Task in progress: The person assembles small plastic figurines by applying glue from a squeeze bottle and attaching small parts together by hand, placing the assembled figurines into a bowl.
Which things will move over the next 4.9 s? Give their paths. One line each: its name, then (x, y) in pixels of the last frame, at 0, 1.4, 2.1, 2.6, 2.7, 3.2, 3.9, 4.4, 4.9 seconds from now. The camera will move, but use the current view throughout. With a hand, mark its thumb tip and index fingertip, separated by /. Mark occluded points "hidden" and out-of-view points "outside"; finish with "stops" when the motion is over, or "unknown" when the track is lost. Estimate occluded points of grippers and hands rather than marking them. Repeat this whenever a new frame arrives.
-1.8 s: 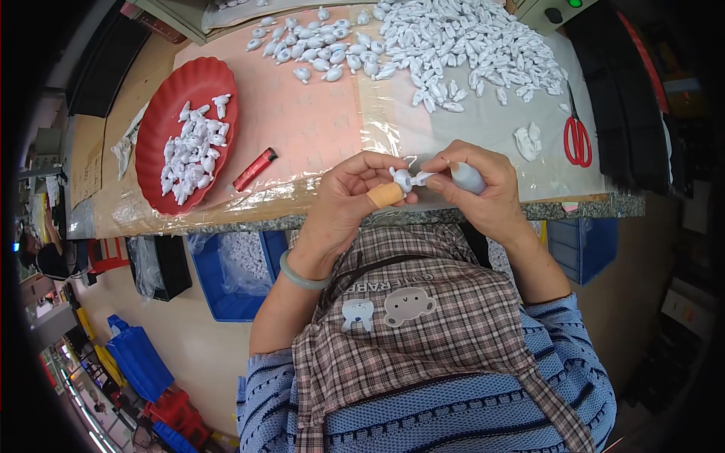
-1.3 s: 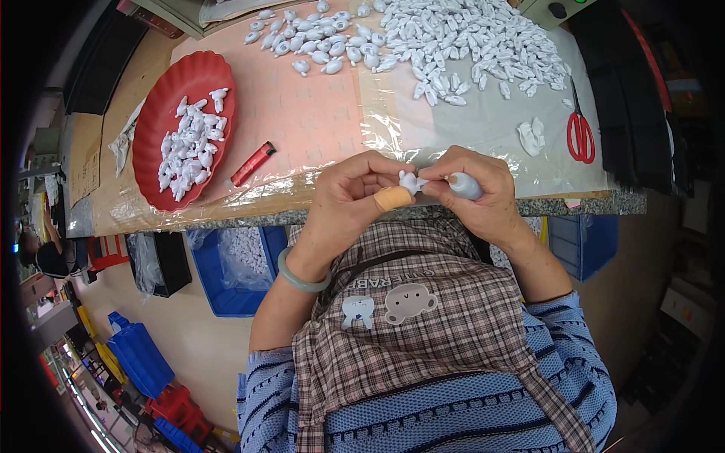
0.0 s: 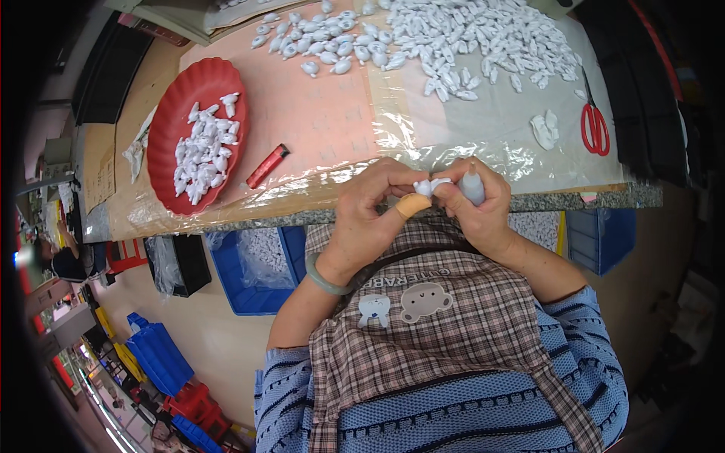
translucent glue squeeze bottle: (472, 187) (486, 161) (474, 162) (507, 153) (507, 156) (502, 160) (504, 161) (499, 168) (499, 162)
white plastic figurine body: (309, 68) (317, 65) (384, 144) (403, 166) (404, 166) (405, 168) (413, 174) (404, 168) (404, 162)
left hand: (426, 200)/(424, 177) (323, 69)/(316, 58) (379, 151)/(391, 127) (392, 169)/(407, 147) (392, 169)/(408, 147) (393, 171)/(410, 148) (405, 176)/(416, 159) (398, 170)/(405, 155) (398, 165)/(406, 151)
right hand: (438, 186)/(444, 186) (455, 164)/(453, 155) (466, 165)/(465, 137) (499, 160)/(506, 112) (507, 164)/(510, 109) (501, 166)/(504, 114) (504, 168)/(506, 117) (484, 178)/(507, 131) (490, 167)/(504, 123)

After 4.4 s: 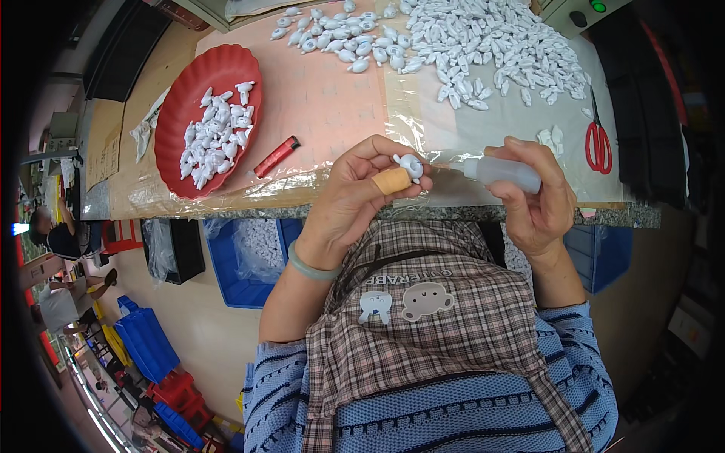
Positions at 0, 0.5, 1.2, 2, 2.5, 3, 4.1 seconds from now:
translucent glue squeeze bottle: (503, 173) (503, 167) (511, 112) (491, 151) (478, 172) (471, 171) (472, 179)
white plastic figurine body: (411, 166) (412, 161) (403, 164) (411, 165) (417, 171) (419, 173) (424, 174)
small white plastic part: (478, 104) (478, 104) (478, 104) (451, 153) (435, 173) stops
left hand: (403, 170)/(411, 155) (403, 165)/(412, 152) (396, 166)/(403, 153) (407, 169)/(412, 155) (414, 178)/(418, 160) (418, 183)/(420, 163) (416, 185)/(415, 163)
right hand: (488, 182)/(513, 138) (494, 172)/(510, 130) (492, 111)/(496, 100) (464, 155)/(466, 144) (447, 175)/(450, 164) (439, 177)/(443, 168) (441, 177)/(443, 171)

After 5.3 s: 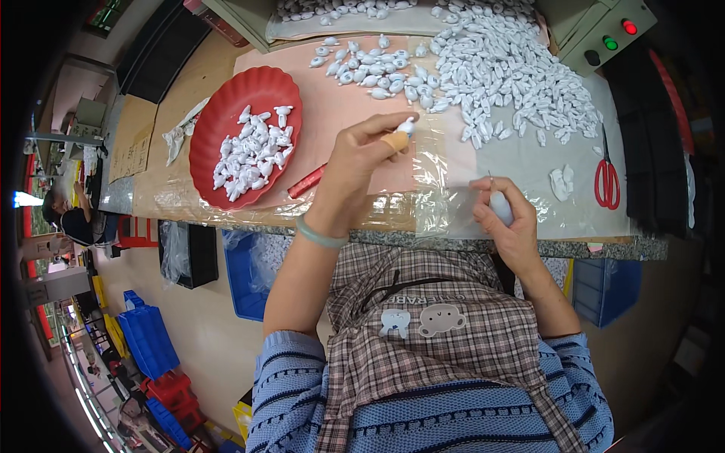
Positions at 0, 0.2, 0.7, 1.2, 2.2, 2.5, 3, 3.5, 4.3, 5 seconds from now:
translucent glue squeeze bottle: (500, 205) (496, 199) (522, 194) (526, 202) (523, 206) (522, 212) (516, 215) (514, 210) (510, 150) (485, 152)
white plastic figurine body: (406, 128) (419, 165) (431, 194) (437, 202) (444, 214) (441, 213) (437, 203) (437, 201) (435, 201) (431, 200)
small white plastic part: (477, 140) (477, 140) (477, 140) (477, 140) (477, 140) (477, 140) (477, 140) (477, 140) (477, 140) (467, 166)
left hand: (405, 138)/(412, 121) (412, 176)/(426, 152) (418, 196)/(436, 179) (422, 202)/(440, 186) (431, 211)/(448, 198) (430, 210)/(442, 201) (431, 205)/(437, 194) (432, 203)/(438, 191) (426, 203)/(436, 188) (423, 203)/(434, 187)
right hand: (475, 209)/(477, 190) (490, 204)/(491, 183) (510, 196)/(517, 172) (529, 210)/(533, 157) (528, 214)/(528, 162) (522, 221)/(535, 169) (500, 226)/(523, 182) (508, 218)/(524, 173) (496, 149)/(502, 134) (480, 153)/(480, 138)

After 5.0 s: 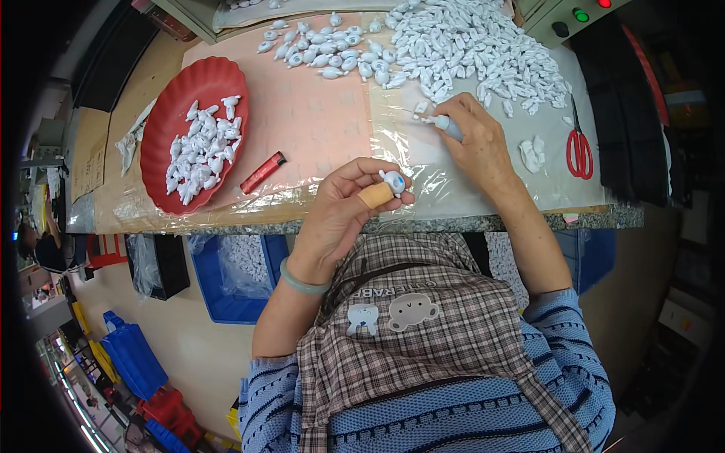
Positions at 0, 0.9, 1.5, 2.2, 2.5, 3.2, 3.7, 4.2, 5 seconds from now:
translucent glue squeeze bottle: (449, 127) (458, 181) (464, 211) (471, 235) (468, 236) (467, 223) (478, 212) (473, 209) (479, 176)
white plastic figurine body: (394, 181) (400, 185) (407, 195) (419, 223) (418, 224) (396, 206) hidden hidden hidden
small white plastic part: (430, 142) (416, 185) (420, 197) (437, 220) (436, 222) (414, 213) hidden hidden hidden
white plastic figurine body: (331, 72) (331, 72) (331, 72) (331, 72) (331, 72) (331, 72) (331, 72) (333, 71) (385, 163)
left hand: (385, 185)/(396, 167) (397, 188)/(401, 170) (407, 208)/(411, 183) (419, 229)/(421, 209) (419, 230)/(418, 210) (397, 216)/(396, 203) (208, 145)/(199, 126) (329, 80)/(332, 66) (370, 165)/(389, 145)
right hand: (444, 128)/(443, 113) (427, 187)/(427, 177) (429, 205)/(431, 197) (428, 226)/(440, 211) (427, 228)/(439, 213) (425, 221)/(437, 194) (444, 200)/(453, 187) (443, 197)/(450, 186) (466, 184)/(469, 150)

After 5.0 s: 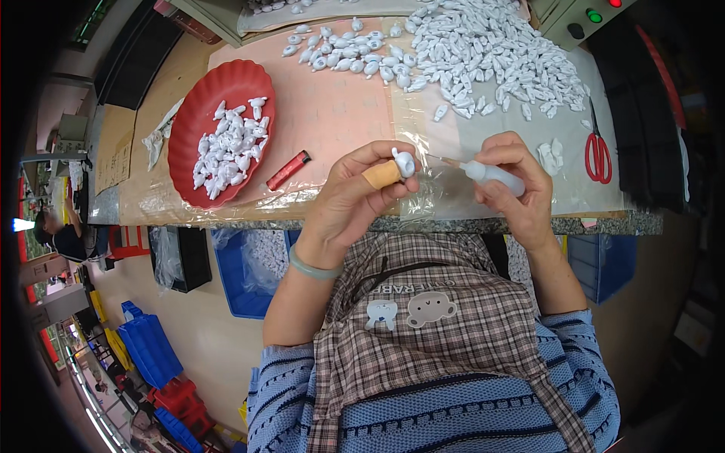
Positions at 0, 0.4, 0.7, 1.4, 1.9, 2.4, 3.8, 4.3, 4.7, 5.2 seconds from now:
translucent glue squeeze bottle: (495, 178) (512, 173) (507, 180) (505, 183) (502, 191) (496, 190) (458, 133) (463, 176) (469, 196) (463, 196)
white plastic figurine body: (404, 163) (412, 178) (414, 181) (420, 188) (414, 187) (411, 181) (395, 179) (408, 184) (418, 195) (413, 195)
small white plastic part: (441, 112) (441, 112) (441, 112) (441, 112) (441, 112) (441, 112) (434, 135) (427, 180) (430, 195) (424, 195)
left hand: (391, 165)/(409, 147) (398, 176)/(419, 162) (399, 179)/(420, 165) (403, 187)/(425, 172) (402, 186)/(416, 173) (401, 181)/(413, 166) (387, 179)/(397, 166) (402, 186)/(411, 169) (418, 202)/(419, 182) (414, 202)/(416, 184)
right hand: (483, 185)/(486, 152) (510, 182)/(515, 131) (508, 188)/(514, 131) (505, 193)/(511, 137) (486, 204)/(510, 154) (479, 203)/(501, 157) (448, 134)/(445, 116) (433, 187)/(435, 171) (431, 200)/(438, 188) (430, 200)/(433, 189)

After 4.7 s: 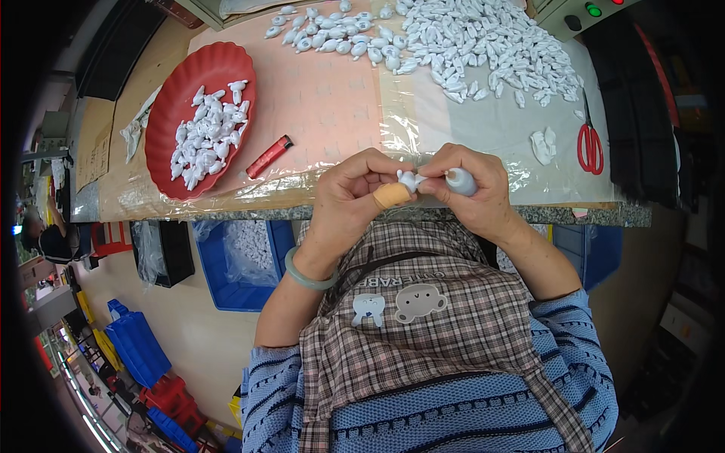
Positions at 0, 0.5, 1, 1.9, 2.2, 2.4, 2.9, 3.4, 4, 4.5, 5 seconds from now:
translucent glue squeeze bottle: (460, 181) (454, 181) (463, 175) (451, 170) (437, 167) (425, 164) (419, 171) (418, 169) (444, 195) (438, 220) (446, 227)
black waist pouch with blue binder clip: hidden hidden hidden (338, 358) (338, 358) (338, 359) (335, 366) (328, 376) (319, 359) (314, 349) (324, 323)
left hand: (406, 187)/(407, 166) (402, 187)/(404, 169) (196, 152)/(183, 134) (325, 312)/(341, 315) (316, 325)/(336, 322) (315, 342)/(331, 328) (329, 347)/(327, 336) (318, 366)/(311, 362) (303, 326)/(300, 326) (302, 309)/(297, 305) (321, 268)/(319, 266)
right hand: (420, 185)/(428, 172) (419, 185)/(423, 174) (432, 177)/(428, 159) (424, 175)/(423, 159) (412, 172)/(411, 159) (401, 172)/(400, 159) (393, 178)/(392, 165) (392, 175)/(391, 163) (418, 200)/(418, 189) (415, 226)/(412, 212) (422, 234)/(420, 221)

